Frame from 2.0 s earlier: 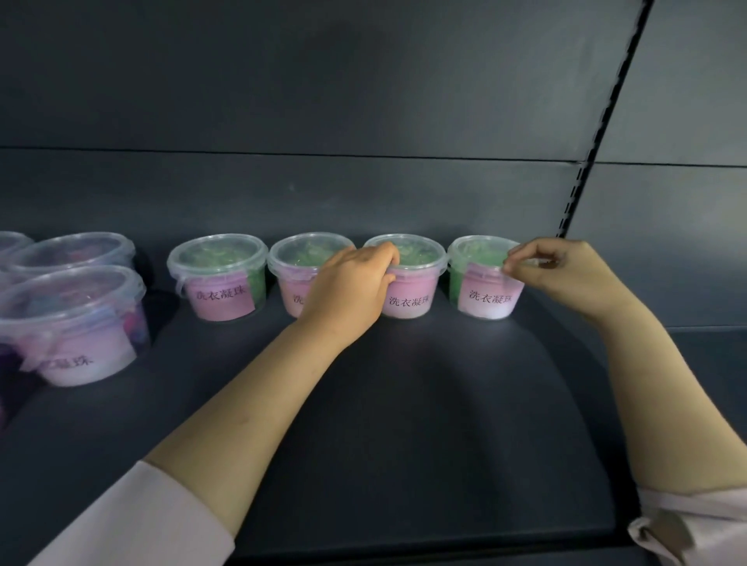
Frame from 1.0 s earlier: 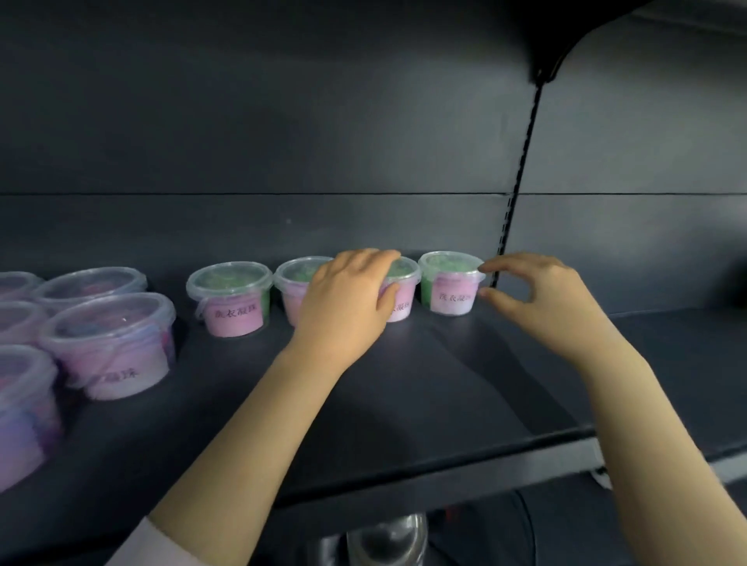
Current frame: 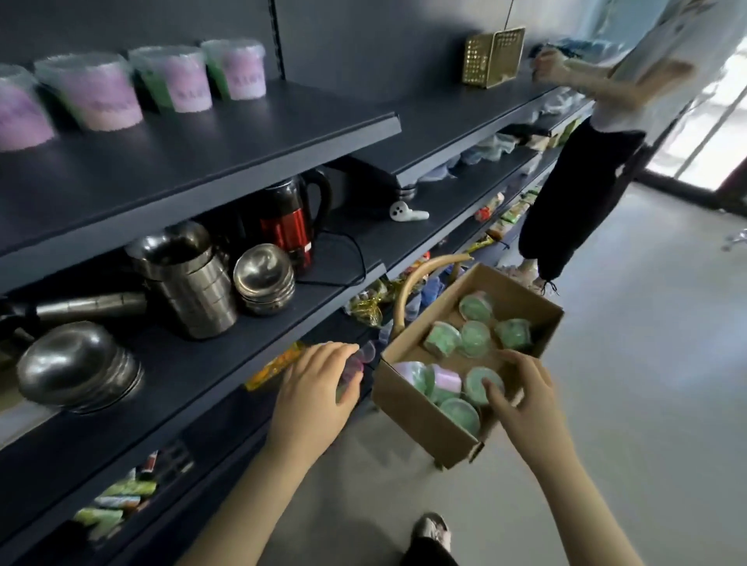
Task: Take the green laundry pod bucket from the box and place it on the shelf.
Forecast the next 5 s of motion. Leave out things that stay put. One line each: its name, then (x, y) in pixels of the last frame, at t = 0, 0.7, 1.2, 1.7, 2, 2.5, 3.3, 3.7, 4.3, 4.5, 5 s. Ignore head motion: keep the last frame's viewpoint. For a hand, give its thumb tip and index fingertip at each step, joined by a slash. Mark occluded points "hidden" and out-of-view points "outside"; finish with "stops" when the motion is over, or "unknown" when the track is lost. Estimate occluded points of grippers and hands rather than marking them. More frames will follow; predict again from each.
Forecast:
green laundry pod bucket: (412, 377) (412, 377) (412, 377) (421, 378) (429, 378) (466, 321) (260, 213) (130, 176) (125, 127) (128, 118) (108, 112)
green laundry pod bucket: (445, 383) (445, 383) (445, 383) (450, 381) (462, 370) (513, 301) (380, 171) (266, 124) (222, 110) (212, 105) (198, 98)
left hand: (357, 374)/(355, 347) (451, 350)/(445, 340) (426, 367)/(421, 355) (425, 370)/(422, 366) (428, 364)/(426, 363) (458, 315)/(451, 309) (254, 237)/(231, 194) (129, 188)/(104, 147) (80, 126)/(99, 105) (119, 109)/(124, 95) (75, 112)/(68, 95)
right hand: (485, 382)/(496, 355) (518, 367)/(522, 360) (460, 370)/(467, 363) (441, 376)/(459, 371) (455, 368)/(473, 364) (516, 303)/(533, 303) (403, 172)/(407, 183) (269, 94)/(300, 138) (222, 82)/(238, 72) (200, 88)/(224, 85) (205, 79)/(209, 79)

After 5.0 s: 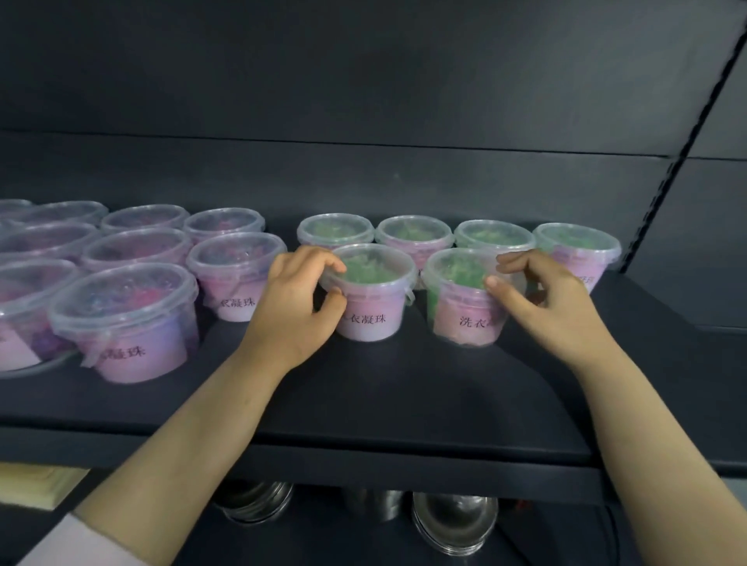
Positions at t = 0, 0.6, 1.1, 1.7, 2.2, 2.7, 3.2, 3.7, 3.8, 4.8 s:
green laundry pod bucket: (469, 295) (463, 292) (464, 290) (453, 282) stops
left hand: (335, 292)/(343, 271) (344, 291)/(348, 274) (348, 286)/(354, 265) (342, 292)/(351, 258) outside/(369, 515) outside outside outside outside outside
right hand: (489, 282)/(496, 277) (481, 278)/(484, 266) (480, 291)/(484, 278) (468, 308)/(467, 286) outside unknown

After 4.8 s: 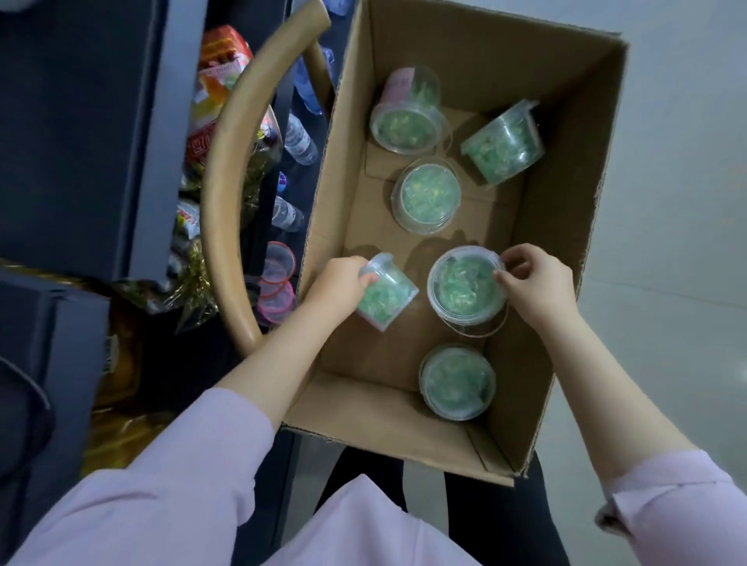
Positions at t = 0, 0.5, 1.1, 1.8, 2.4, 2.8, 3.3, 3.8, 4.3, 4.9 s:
green laundry pod bucket: (384, 292) (384, 390) hidden hidden hidden hidden hidden hidden hidden hidden
green laundry pod bucket: (467, 286) (631, 290) hidden hidden hidden hidden hidden hidden hidden hidden
left hand: (373, 272)/(366, 275) (344, 448)/(313, 390) unknown
right hand: (496, 268)/(498, 260) outside unknown

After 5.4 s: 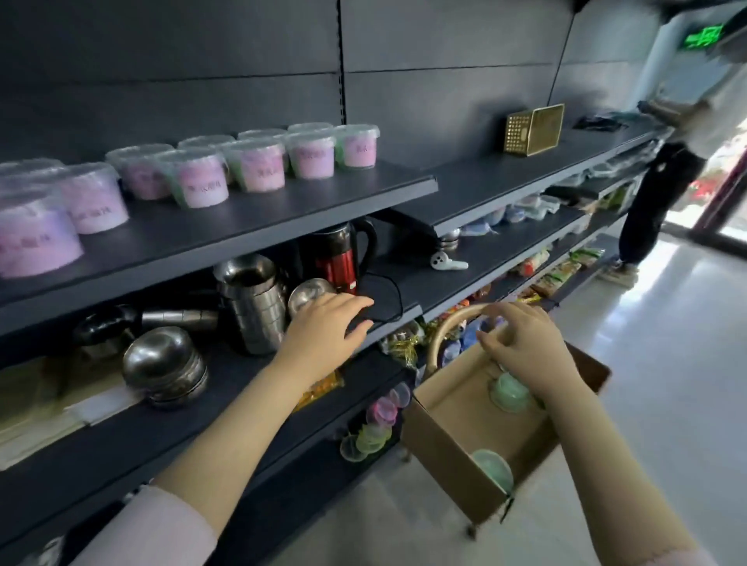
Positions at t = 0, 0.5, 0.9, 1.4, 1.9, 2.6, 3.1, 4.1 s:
green laundry pod bucket: (491, 470) (491, 470) (491, 470) (491, 470) (494, 483) (484, 439) (495, 340) (235, 241)
green laundry pod bucket: (510, 391) (510, 391) (510, 391) (510, 391) (513, 408) (515, 407) (547, 322) (335, 199)
left hand: (368, 320)/(369, 297) (480, 394)/(478, 379) (512, 416)/(505, 408) (497, 449)/(487, 439) (485, 460)/(480, 463) (475, 427)/(466, 426) (484, 323)/(475, 338) (185, 214)/(197, 233)
right hand: (482, 332)/(483, 313) (577, 422)/(585, 404) (576, 408)/(577, 401) (530, 392)/(535, 385) (518, 416)/(520, 407) (514, 399)/(524, 396) (563, 316)/(572, 314) (330, 215)/(358, 163)

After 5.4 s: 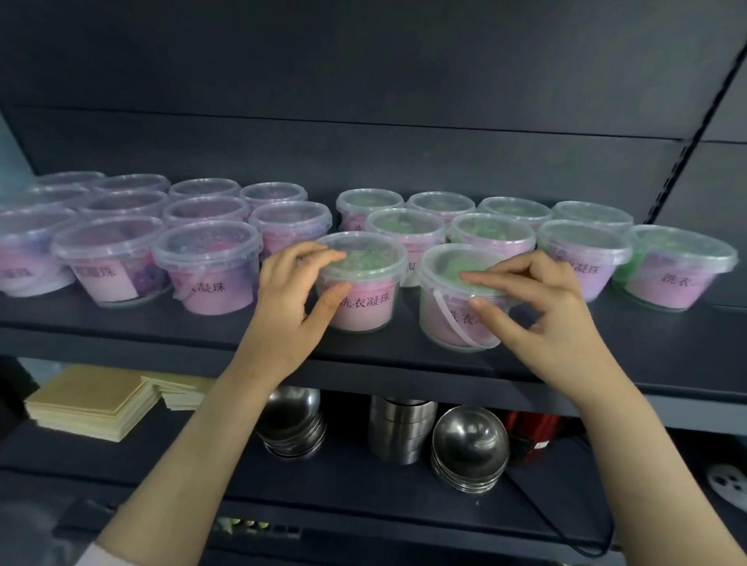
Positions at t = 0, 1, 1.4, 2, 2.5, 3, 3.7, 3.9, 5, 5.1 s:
green laundry pod bucket: (467, 295) (453, 288) stops
left hand: (344, 284)/(342, 256) (333, 283)/(342, 262) (378, 310)/(391, 276) outside outside outside outside outside outside outside
right hand: (471, 304)/(463, 277) (463, 300)/(450, 273) (534, 351)/(536, 307) unknown

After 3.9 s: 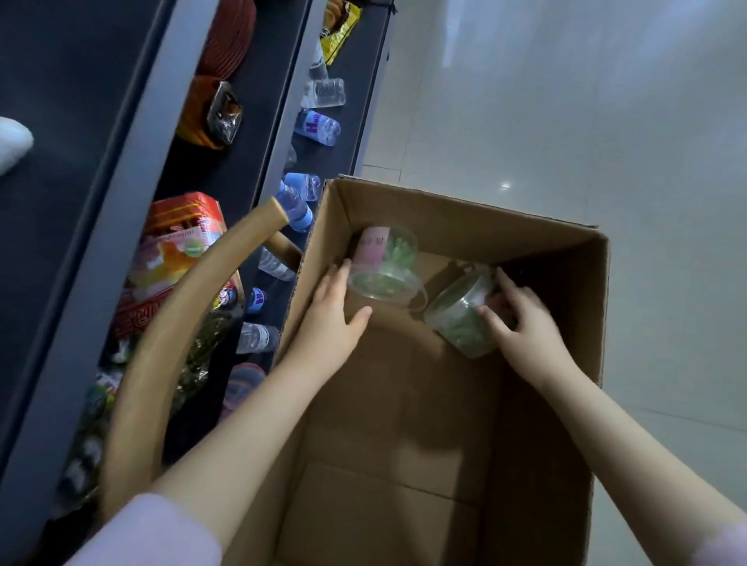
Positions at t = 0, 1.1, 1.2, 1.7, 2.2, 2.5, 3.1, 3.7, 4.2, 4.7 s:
green laundry pod bucket: (384, 265) (372, 356) (364, 385) hidden hidden hidden hidden hidden hidden hidden
green laundry pod bucket: (466, 310) (485, 358) (509, 386) hidden hidden hidden hidden hidden hidden hidden
left hand: (369, 304)/(346, 256) (343, 359)/(330, 362) (327, 395)/(310, 409) unknown
right hand: (479, 308)/(498, 270) (472, 369)/(502, 318) (500, 403)/(543, 337) unknown

